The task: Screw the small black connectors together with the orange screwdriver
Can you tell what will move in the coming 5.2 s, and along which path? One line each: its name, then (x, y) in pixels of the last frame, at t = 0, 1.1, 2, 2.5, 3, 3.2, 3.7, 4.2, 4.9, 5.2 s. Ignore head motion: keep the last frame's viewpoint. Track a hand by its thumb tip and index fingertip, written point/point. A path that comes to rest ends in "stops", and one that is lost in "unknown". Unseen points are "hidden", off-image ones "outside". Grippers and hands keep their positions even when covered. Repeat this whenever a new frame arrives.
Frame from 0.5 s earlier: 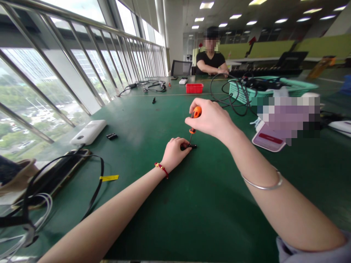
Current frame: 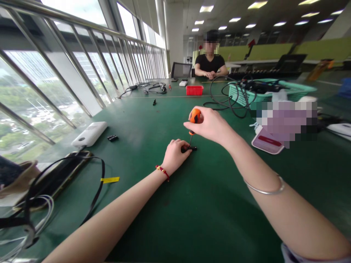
orange and black screwdriver: (193, 126) (207, 146) (206, 146) (201, 146) stops
small black connector: (190, 148) (193, 148) (193, 148) (195, 150) stops
left hand: (190, 151)/(189, 150) (193, 149)/(192, 148) (192, 149)/(192, 149) (195, 152)/(195, 152) (195, 152)/(195, 152) (195, 152)/(195, 151) (196, 152)/(196, 152) (196, 151)/(196, 152) (195, 153)/(197, 153) (195, 154)/(197, 154)
right hand: (187, 125)/(192, 123) (206, 151)/(201, 145) (206, 152)/(200, 145) (198, 152)/(197, 151) stops

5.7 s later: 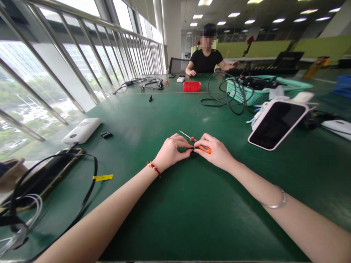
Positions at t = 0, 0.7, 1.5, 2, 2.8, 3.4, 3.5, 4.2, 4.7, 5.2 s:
orange and black screwdriver: (198, 144) (200, 144) (224, 127) (211, 129) (210, 130) (200, 125) stops
right hand: (195, 150)/(194, 149) (197, 150)/(195, 148) (222, 115)/(224, 122) (208, 118)/(213, 125) (207, 120)/(213, 126) (196, 121)/(204, 119) (194, 121)/(204, 120) (196, 124)/(202, 120) (197, 123)/(202, 122) (195, 122)/(204, 123)

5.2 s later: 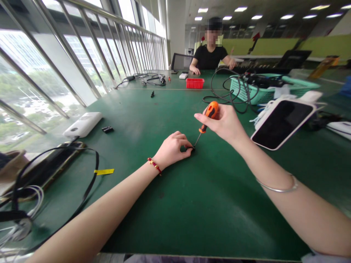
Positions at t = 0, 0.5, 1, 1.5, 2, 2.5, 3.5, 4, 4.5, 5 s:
orange and black screwdriver: (206, 123) (207, 125) (207, 124) (210, 124) (205, 132) (197, 140) (204, 136) stops
small black connector: (192, 148) (192, 149) (192, 148) (192, 148) (192, 146) (192, 148) (192, 147) (166, 136) (146, 135) (146, 135)
left hand: (191, 149)/(192, 150) (190, 149)/(192, 150) (190, 149)/(192, 150) (191, 148)/(191, 149) (191, 146)/(192, 145) (190, 150)/(192, 148) (190, 149)/(192, 149) (164, 137)/(164, 137) (146, 135)/(143, 135) (145, 136)/(141, 137)
right hand: (198, 118)/(207, 120) (200, 119)/(205, 121) (200, 120)/(205, 119) (206, 117)/(209, 121) (201, 139)/(200, 138) (193, 150)/(193, 148) (203, 146)/(199, 140) stops

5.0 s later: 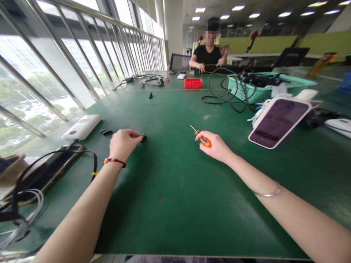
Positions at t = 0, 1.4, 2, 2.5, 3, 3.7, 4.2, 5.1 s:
orange and black screwdriver: (201, 137) (201, 137) (194, 144) (194, 144) (201, 135) (220, 130) (194, 143) (192, 143)
small black connector: (144, 137) (158, 139) (188, 150) stops
left hand: (142, 137)/(139, 138) (157, 139)/(157, 140) (187, 153)/(188, 153) stops
right hand: (201, 146)/(198, 143) (202, 146)/(198, 143) (192, 154)/(191, 151) (192, 152)/(191, 151) (198, 144)/(196, 139) (216, 121)/(215, 130) (193, 152)/(192, 151) (192, 152)/(191, 153)

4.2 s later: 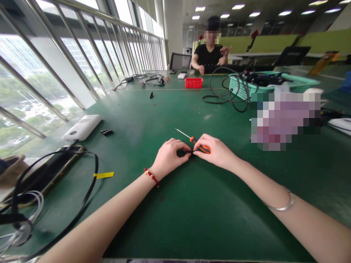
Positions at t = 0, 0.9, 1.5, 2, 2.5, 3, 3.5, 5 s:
orange and black screwdriver: (196, 143) (194, 143) (195, 143) (195, 143) (195, 142) (194, 142) (195, 143) (217, 133)
right hand: (195, 153)/(195, 152) (195, 153)/(194, 153) (195, 152)/(194, 153) (194, 152)/(194, 153) (194, 154)/(194, 153) (194, 154)/(193, 153) (194, 154)/(193, 153) (215, 127)/(220, 131)

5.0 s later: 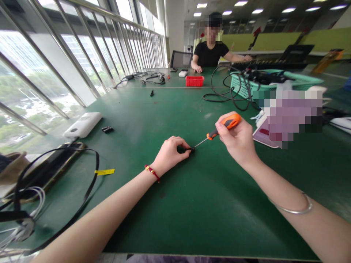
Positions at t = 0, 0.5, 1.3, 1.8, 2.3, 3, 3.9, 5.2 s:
orange and black screwdriver: (218, 131) (221, 134) (219, 134) (207, 124) (208, 118) (211, 121) stops
left hand: (188, 152)/(189, 152) (189, 152)/(190, 152) (190, 152)/(191, 150) (190, 150)/(192, 150) (193, 147)/(194, 146) stops
right hand: (216, 124)/(221, 128) (215, 125)/(221, 133) (209, 127)/(216, 126) (197, 116)/(205, 123) (202, 113)/(209, 114) (206, 115)/(211, 119) (202, 116)/(209, 115) (200, 115)/(208, 121)

